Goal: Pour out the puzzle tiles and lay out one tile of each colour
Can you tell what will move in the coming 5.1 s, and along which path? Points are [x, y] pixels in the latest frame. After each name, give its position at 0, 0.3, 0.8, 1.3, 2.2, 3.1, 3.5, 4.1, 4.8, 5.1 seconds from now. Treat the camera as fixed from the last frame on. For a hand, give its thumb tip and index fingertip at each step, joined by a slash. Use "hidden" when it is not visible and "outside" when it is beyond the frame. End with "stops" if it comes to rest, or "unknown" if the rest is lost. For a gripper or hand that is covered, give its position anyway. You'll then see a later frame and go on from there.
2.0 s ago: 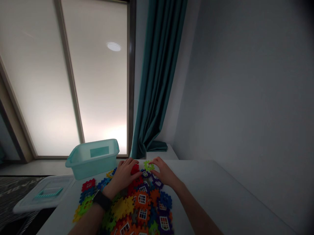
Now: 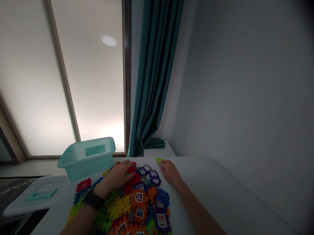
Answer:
red puzzle tile: [134, 179] [134, 179] [134, 179] [134, 179] [135, 178] [139, 162] [139, 160] [139, 160] [139, 163] [136, 164]
left hand: [134, 173]/[136, 169] [133, 173]/[136, 170] [132, 173]/[135, 170] [127, 172]/[129, 170] [133, 185]/[133, 178] [134, 168]/[136, 162] [134, 167]/[136, 162] [133, 164]/[135, 162] [133, 161]/[133, 164] [133, 159]/[130, 164]
right hand: [161, 167]/[158, 163] [162, 168]/[158, 163] [163, 167]/[159, 163] [151, 170]/[147, 167] [142, 181]/[137, 179] [142, 169]/[139, 163] [142, 167]/[140, 163] [144, 166]/[141, 159] [145, 162]/[143, 163] [144, 165]/[141, 161]

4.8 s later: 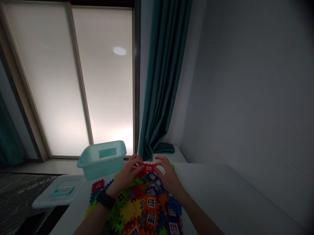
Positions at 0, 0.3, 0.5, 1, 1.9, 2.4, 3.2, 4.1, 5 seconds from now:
red puzzle tile: [150, 168] [147, 168] [147, 168] [149, 167] [149, 167] [148, 169] [148, 170] [149, 169] [181, 178]
left hand: [144, 165]/[143, 168] [144, 163]/[141, 168] [143, 163]/[141, 169] [145, 174]/[146, 162] [144, 164]/[142, 170] [147, 169]/[144, 171] [147, 176]/[145, 170] [146, 176]/[147, 164] [148, 181]/[150, 174]
right hand: [155, 167]/[153, 168] [154, 170]/[152, 165] [152, 175]/[148, 164] [154, 173]/[150, 165] [154, 167]/[154, 169] [155, 171]/[152, 173] [154, 175]/[150, 177] [153, 175]/[150, 169] [183, 182]/[179, 179]

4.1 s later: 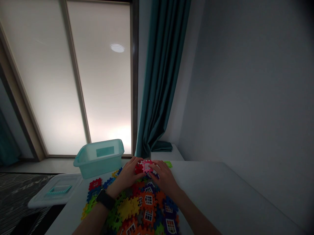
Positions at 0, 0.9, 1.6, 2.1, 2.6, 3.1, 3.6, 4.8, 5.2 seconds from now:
red puzzle tile: [147, 167] [178, 176] [180, 171] [177, 165] stops
left hand: [144, 174]/[145, 162] [145, 179]/[147, 172] [146, 180]/[149, 173] [146, 181]/[148, 173] [145, 180]/[148, 174] [146, 181]/[148, 173] [143, 180]/[146, 174] [133, 186]/[135, 183] [136, 180]/[137, 179]
right hand: [151, 173]/[148, 167] [180, 180]/[176, 177] [180, 182]/[178, 174] [177, 174]/[175, 166] [178, 174]/[176, 167] [178, 173]/[176, 166] [169, 173]/[166, 167] [136, 219]/[134, 199] [138, 217]/[135, 202]

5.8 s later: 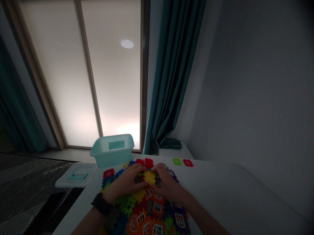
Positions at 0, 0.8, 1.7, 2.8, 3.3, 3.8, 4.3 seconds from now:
yellow puzzle tile: [150, 178] [144, 173] [144, 175] [143, 179] stops
left hand: [147, 183]/[149, 174] [143, 182]/[143, 168] [140, 184]/[141, 169] [137, 186]/[140, 174] [135, 177]/[138, 173] [135, 176]/[138, 176] [138, 183]/[141, 174]
right hand: [154, 188]/[151, 177] [152, 180]/[148, 181] [146, 168]/[144, 168] [150, 187]/[145, 172] [149, 184]/[149, 179] [148, 190]/[140, 174] [149, 185]/[143, 179]

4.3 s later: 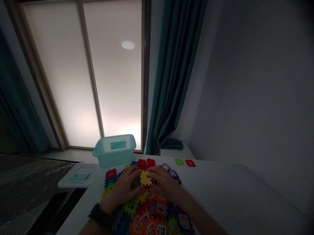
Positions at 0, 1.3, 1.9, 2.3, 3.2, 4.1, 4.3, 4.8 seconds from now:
yellow puzzle tile: [146, 178] [146, 179] [146, 176] [149, 178] [189, 179] [187, 175] stops
left hand: [141, 183]/[144, 174] [141, 171]/[140, 182] [144, 182]/[142, 176] [146, 185]/[148, 175] [146, 188]/[152, 182] stops
right hand: [152, 185]/[146, 179] [151, 173]/[150, 178] [150, 184]/[148, 178] [150, 186]/[146, 177] [189, 184]/[184, 180] [186, 186]/[182, 177] [186, 186]/[182, 177] [186, 185]/[182, 175]

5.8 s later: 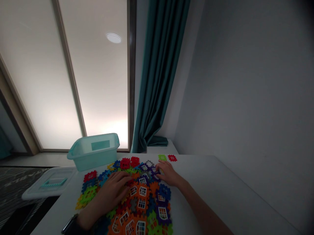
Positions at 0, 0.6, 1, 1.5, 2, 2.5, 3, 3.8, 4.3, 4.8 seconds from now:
purple tile with white window: [155, 170] [151, 173] [138, 187] [136, 183] [137, 184] [138, 184] [139, 182] [139, 189] stops
left hand: [127, 187]/[134, 181] [128, 187]/[133, 180] [134, 198]/[135, 182] [130, 191]/[133, 177] [130, 192]/[133, 177] [131, 192]/[133, 179] [131, 189]/[134, 183] [130, 186]/[135, 182] [132, 196]/[135, 180] [130, 185]/[134, 184]
right hand: [158, 176]/[156, 173] [154, 181]/[151, 170] [144, 198]/[137, 184] [146, 191]/[140, 187] [146, 191]/[141, 190] [148, 193]/[141, 187] [147, 194]/[142, 185] [146, 198]/[140, 188] [145, 198]/[140, 186] [145, 195]/[139, 187]

